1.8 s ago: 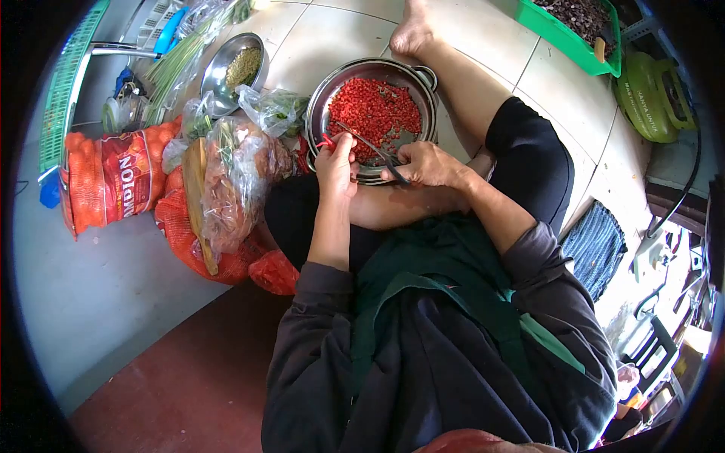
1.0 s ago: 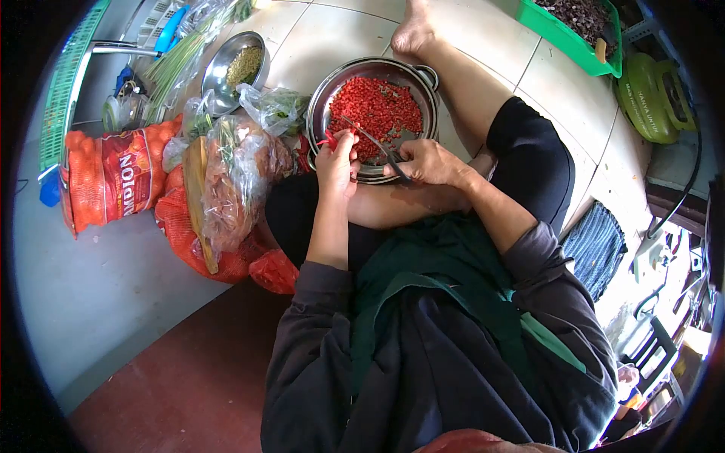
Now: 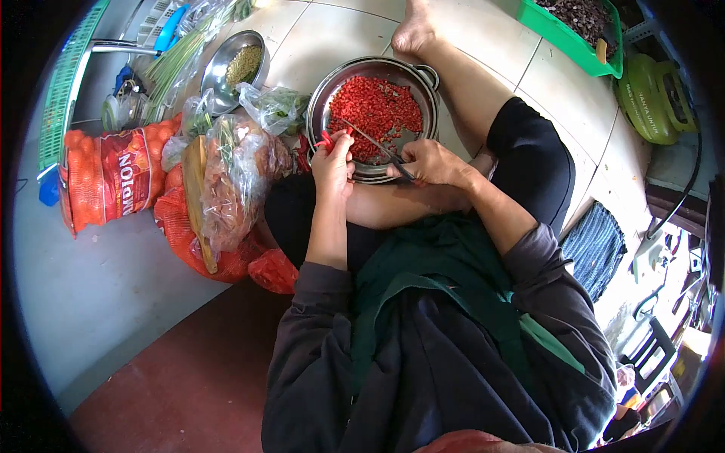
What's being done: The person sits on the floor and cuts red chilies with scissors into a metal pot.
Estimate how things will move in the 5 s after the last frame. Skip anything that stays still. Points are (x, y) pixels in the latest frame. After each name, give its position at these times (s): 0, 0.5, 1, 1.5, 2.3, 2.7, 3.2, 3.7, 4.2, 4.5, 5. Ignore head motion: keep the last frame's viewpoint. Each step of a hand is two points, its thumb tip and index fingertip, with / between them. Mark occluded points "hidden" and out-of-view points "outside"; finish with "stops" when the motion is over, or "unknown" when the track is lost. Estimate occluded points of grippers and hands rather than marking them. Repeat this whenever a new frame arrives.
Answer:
black-handled scissors: (385, 151) (385, 151) (382, 152) (382, 155) (383, 151) (385, 151) (385, 151) (383, 151) (382, 154) (385, 152) (389, 127)
left hand: (348, 135)/(345, 132) (353, 135)/(352, 131) (353, 134)/(351, 132) (346, 132)/(345, 133) (350, 137)/(349, 134) (346, 137)/(345, 135) (347, 136)/(348, 134) (351, 136)/(351, 133) (353, 136)/(352, 136) (353, 135)/(351, 135) (353, 138)/(362, 136)
right hand: (388, 173)/(414, 174) (386, 174)/(414, 174) (385, 175)/(414, 175) (383, 178)/(412, 178) (384, 175)/(414, 176) (386, 174)/(415, 175) (388, 173)/(415, 174) (387, 174)/(414, 172) (385, 177)/(413, 174) (390, 174)/(414, 170) (389, 151)/(408, 150)

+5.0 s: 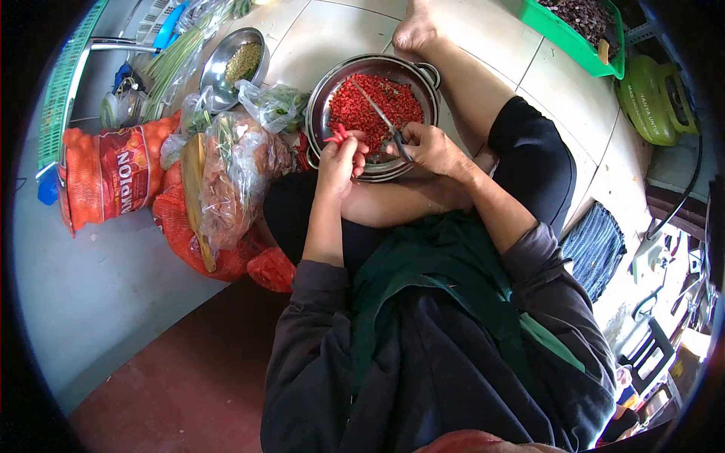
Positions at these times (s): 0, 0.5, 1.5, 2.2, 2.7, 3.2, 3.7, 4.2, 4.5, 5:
black-handled scissors: (390, 126) (398, 118) (386, 137) (385, 147) stops
bunch of red chilies: (339, 135) (380, 152) (327, 131) (331, 135) (335, 136) (332, 136) stops
left hand: (353, 136)/(362, 134) (392, 152)/(406, 162) (338, 127)/(336, 123) (343, 132)/(342, 127) (347, 132)/(345, 129) (346, 129)/(342, 127) (343, 129)/(341, 125) (348, 128)/(343, 125) (347, 128)/(343, 125) (340, 128)/(336, 127)
right hand: (389, 150)/(409, 149) (390, 139)/(397, 135) (383, 159)/(407, 160) (382, 166)/(411, 172) stops

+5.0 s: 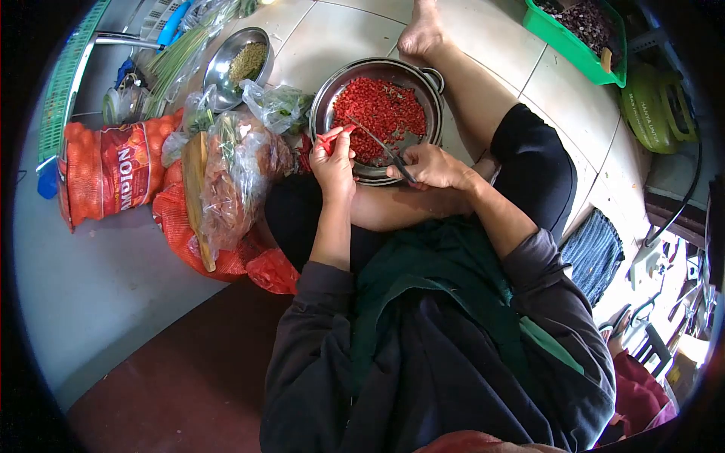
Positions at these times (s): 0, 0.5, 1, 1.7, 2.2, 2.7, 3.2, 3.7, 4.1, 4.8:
black-handled scissors: (389, 152) (386, 150) (389, 161) (383, 156) (386, 149) (383, 156) (394, 158) (397, 168) (398, 171) (387, 176)
left hand: (344, 131)/(341, 130) (353, 131)/(349, 130) (347, 131)/(343, 129) (350, 130)/(350, 127) (347, 132)/(347, 128) (354, 134)/(353, 130) (355, 130)/(351, 129) (359, 132)/(357, 125) (353, 131)/(352, 125) (353, 131)/(349, 125)
right hand: (386, 173)/(416, 179) (387, 173)/(415, 178) (383, 178)/(410, 182) (379, 173)/(402, 179) (382, 169)/(404, 176) (376, 177)/(402, 181) (389, 177)/(412, 184) (386, 184)/(409, 194) (385, 189)/(405, 200) (385, 186)/(406, 187)

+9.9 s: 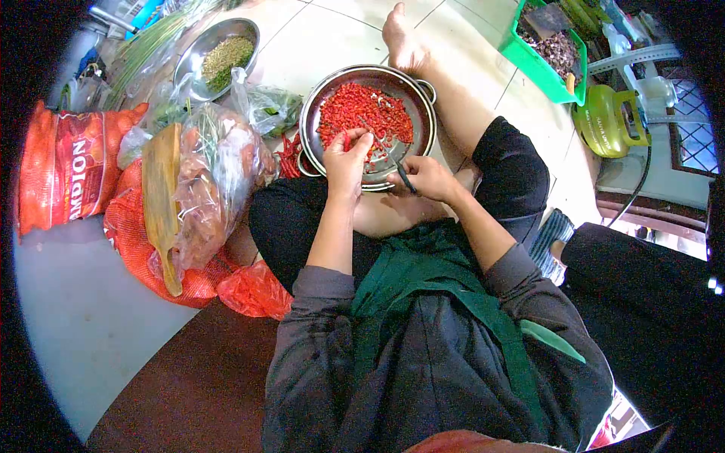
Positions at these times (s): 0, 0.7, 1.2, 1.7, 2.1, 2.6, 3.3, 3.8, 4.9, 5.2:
black-handled scissors: (394, 161) (396, 160) (396, 160) (395, 160) (399, 157) (395, 140) (397, 128) (354, 105) (315, 105) (314, 106)
bunch of red chilies: (348, 143) (350, 142) (347, 142) (348, 142) (349, 142) (360, 149) (364, 148) hidden (309, 122) (308, 118)
left hand: (368, 136)/(366, 132) (368, 135)/(367, 133) (366, 135)/(364, 132) (367, 135)/(366, 131) (368, 135)/(367, 136) (351, 134)/(358, 131) (355, 131)/(363, 127) (354, 108)/(347, 105) (324, 114)/(326, 108) (325, 113)/(325, 103)
right hand: (389, 179)/(406, 181) (390, 178)/(406, 179) (391, 179)/(405, 180) (390, 179)/(405, 178) (393, 177)/(414, 178) (386, 167)/(400, 164) (385, 151)/(398, 148) (365, 142)/(372, 117) outside outside

